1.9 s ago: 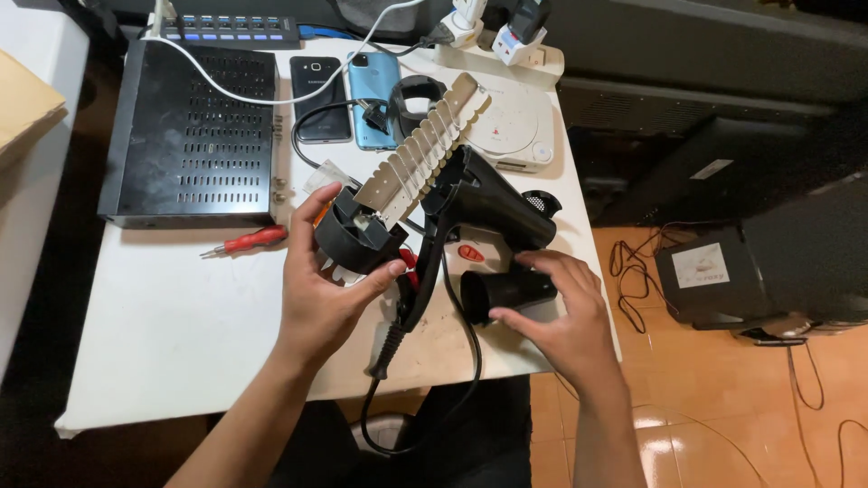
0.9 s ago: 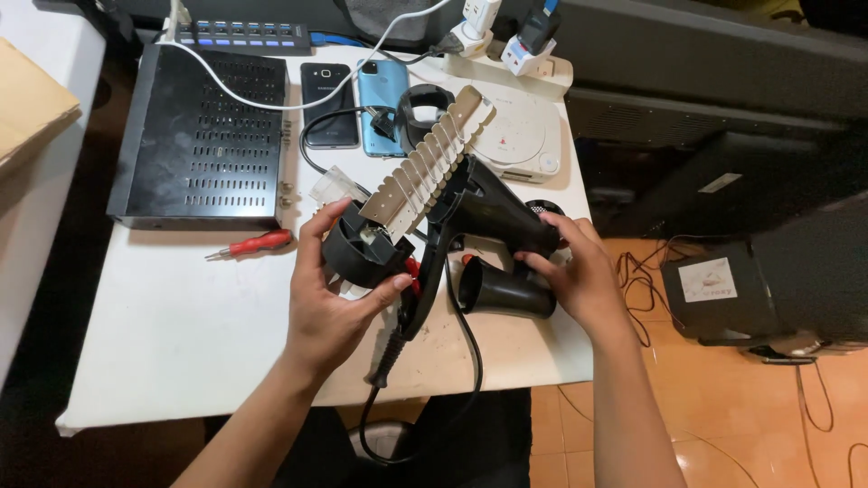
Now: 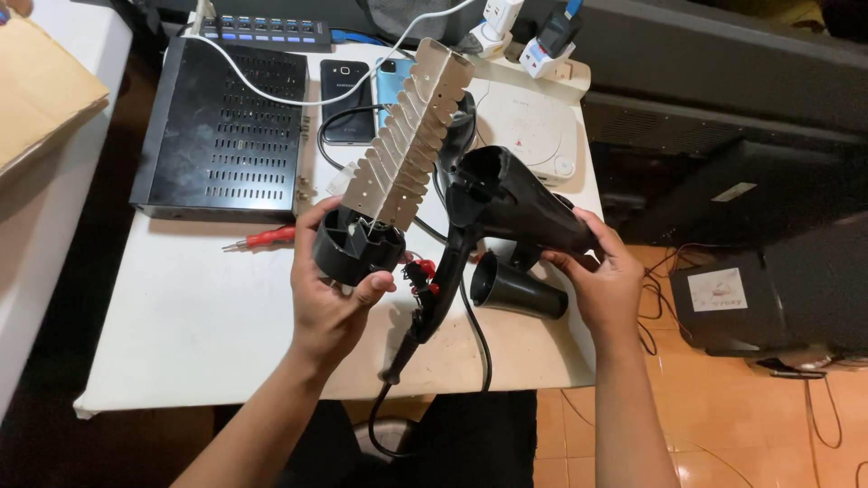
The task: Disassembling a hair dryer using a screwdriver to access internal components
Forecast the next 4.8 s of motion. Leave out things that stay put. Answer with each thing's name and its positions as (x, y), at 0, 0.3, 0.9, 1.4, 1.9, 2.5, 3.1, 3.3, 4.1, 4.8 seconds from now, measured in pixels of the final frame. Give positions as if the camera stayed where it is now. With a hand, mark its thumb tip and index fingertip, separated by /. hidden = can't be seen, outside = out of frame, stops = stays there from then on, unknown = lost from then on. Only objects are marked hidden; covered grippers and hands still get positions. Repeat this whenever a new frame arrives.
heating element and fan assembly: (392, 169) (400, 174) (407, 175) (400, 174) (376, 171) (381, 172) (378, 170) (378, 173) stops
black hair dryer housing with handle: (509, 206) (502, 207) (493, 210) (492, 210) (490, 209) (490, 204) (490, 204) (490, 204) (486, 203) (478, 199)
left hand: (389, 274)/(344, 204) (394, 271)/(348, 202) (402, 267)/(354, 204) (400, 262)/(351, 197) (371, 246)/(332, 198) (366, 241)/(337, 198) (334, 234)/(322, 201) (342, 239)/(325, 202) (364, 254)/(327, 212) (382, 249)/(334, 221)
right hand: (545, 253)/(572, 214) (542, 255)/(571, 218) (568, 248)/(581, 230) (561, 262)/(573, 249) (426, 284)/(461, 251) (501, 296)/(525, 272) (510, 299)/(536, 259) (515, 304)/(533, 258) (411, 313)/(443, 282) (418, 339)/(452, 300)

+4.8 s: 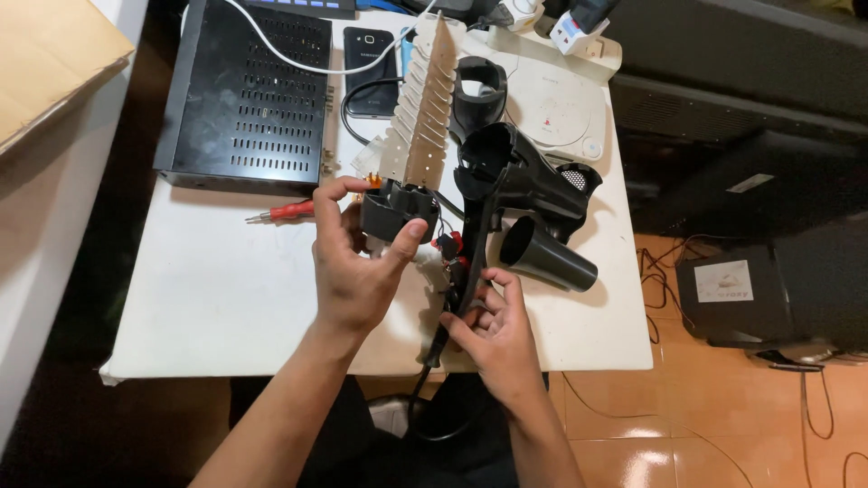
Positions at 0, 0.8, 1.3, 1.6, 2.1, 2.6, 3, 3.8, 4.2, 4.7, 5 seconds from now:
heating element and fan assembly: (415, 146) (429, 151) stops
black hair dryer housing with handle: (513, 176) (520, 177) (524, 176) (521, 175) (520, 173) (520, 173) (521, 173) (522, 171) (526, 165) (535, 170) (534, 170)
left hand: (421, 222)/(371, 192) (428, 230)/(381, 194) (435, 236)/(387, 198) (434, 235)/(387, 198) (428, 233)/(383, 198) (427, 231)/(382, 199) (423, 229)/(381, 197) (422, 233)/(383, 202) stops
right hand: (444, 317)/(479, 280) (468, 311)/(474, 287) (478, 313)/(474, 286) (478, 311)/(469, 289) (475, 305)/(474, 287) (469, 314)/(461, 293) (469, 306)/(475, 291) (475, 302)/(476, 285) (475, 295)/(471, 275) (486, 282)/(472, 271) (498, 287)/(473, 275)

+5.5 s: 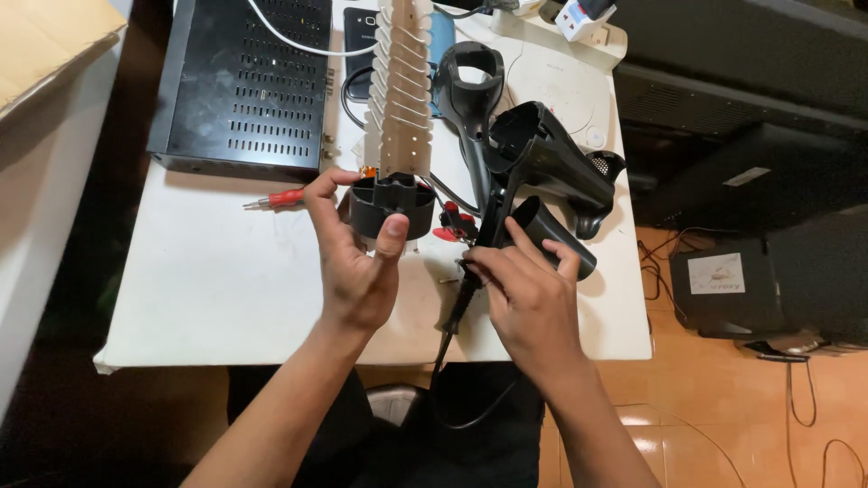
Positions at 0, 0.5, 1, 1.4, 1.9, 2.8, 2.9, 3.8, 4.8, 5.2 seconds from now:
heating element and fan assembly: (399, 129) (380, 118) (392, 125) (398, 128) (401, 131) (387, 129) (385, 129) (393, 130) stops
black hair dryer housing with handle: (540, 155) (542, 156) (558, 159) stops
red and black wired switches: (456, 225) (456, 225) (456, 225) (486, 228) (489, 225) (479, 225) stops
left hand: (397, 214)/(357, 180) (384, 206)/(333, 170) (377, 218)/(340, 173) (379, 216)/(347, 170) (377, 218)/(348, 173) (355, 198)/(352, 173) (352, 197)/(350, 173) (371, 200)/(352, 170) stops
right hand: (480, 269)/(470, 260) (466, 266)/(476, 264) (456, 257)/(489, 246) (467, 243)/(481, 222) (472, 243)/(484, 218) (468, 244)/(479, 215) (469, 245)/(481, 216) (490, 241)/(483, 221) (506, 237)/(492, 217) (472, 258)/(487, 222)

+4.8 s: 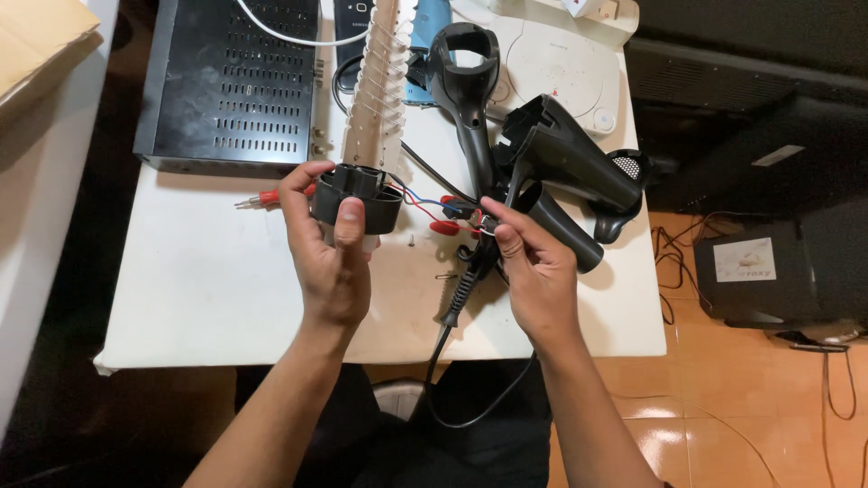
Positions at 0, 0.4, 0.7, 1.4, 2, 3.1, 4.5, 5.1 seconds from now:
heating element and fan assembly: (372, 125) (372, 125) (373, 133) (396, 147) (481, 191) (524, 234) (474, 216) (476, 213)
red and black wired switches: (464, 217) (461, 220) (468, 218) (466, 228) (483, 253) stops
left hand: (348, 199)/(332, 164) (344, 200)/(329, 167) (347, 198)/(332, 163) (342, 214)/(367, 185) (378, 232)/(411, 235) (453, 298)/(414, 204) (455, 288)/(421, 216) (449, 294)/(425, 218)
right hand: (501, 231)/(487, 209) (467, 254)/(481, 214) (477, 244)/(486, 216) (478, 270)/(503, 215) (533, 186)/(549, 165) (622, 181)/(606, 170) (454, 317)/(490, 268) (426, 318)/(475, 267)

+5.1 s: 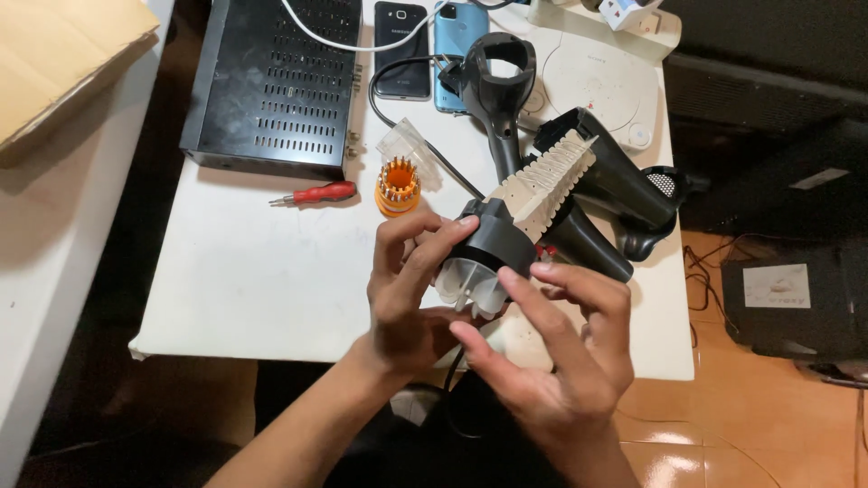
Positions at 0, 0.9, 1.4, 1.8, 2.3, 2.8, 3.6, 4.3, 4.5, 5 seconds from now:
heating element and fan assembly: (515, 220) (505, 215) (518, 242) (533, 252) (568, 222) (561, 242) (553, 246) (556, 214) (561, 219) (562, 246)
left hand: (484, 299)/(463, 222) (494, 289)/(468, 227) (476, 312)/(414, 255) (488, 318)/(429, 273) (491, 279)/(479, 189) (475, 252)/(488, 181) (483, 244)/(486, 184) (489, 271)/(480, 167) (492, 270)/(482, 172) (488, 254)/(487, 197)
right hand: (458, 321)/(511, 273) (460, 324)/(513, 289) (606, 257)/(604, 233) (562, 261)/(597, 261) (614, 241)/(632, 245) (600, 290)/(648, 242) (596, 304)/(627, 255) (619, 222)/(614, 225) (619, 237)/(624, 221) (615, 298)/(631, 244)

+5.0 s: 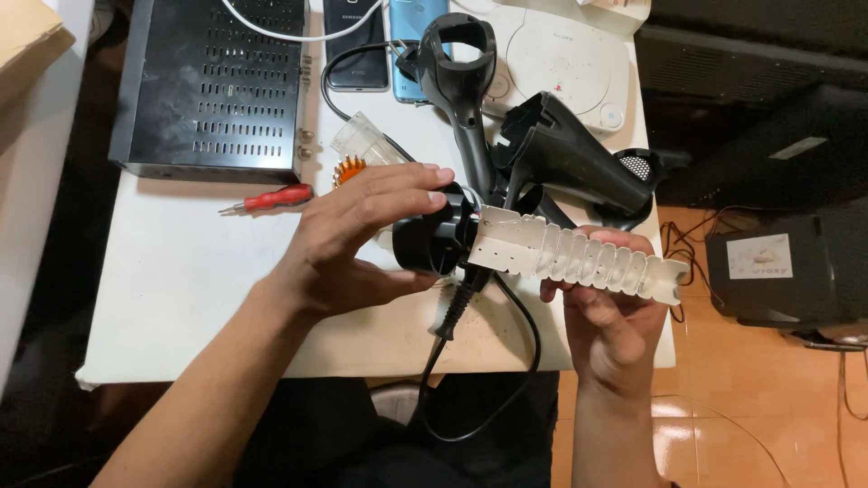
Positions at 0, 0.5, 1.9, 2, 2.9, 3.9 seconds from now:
heating element and fan assembly: (526, 251) (494, 287) (523, 264) (530, 244) (523, 218) (511, 203)
left hand: (450, 263)/(438, 206) (445, 253)/(403, 218) (453, 277)/(441, 196) (460, 276)/(447, 192) (451, 287)/(439, 169) (443, 279)/(425, 171)
right hand: (586, 303)/(602, 242) (577, 331)/(567, 316) (588, 330)/(628, 271) (591, 282)/(610, 224) (614, 252)/(667, 206) (599, 280)/(642, 209)

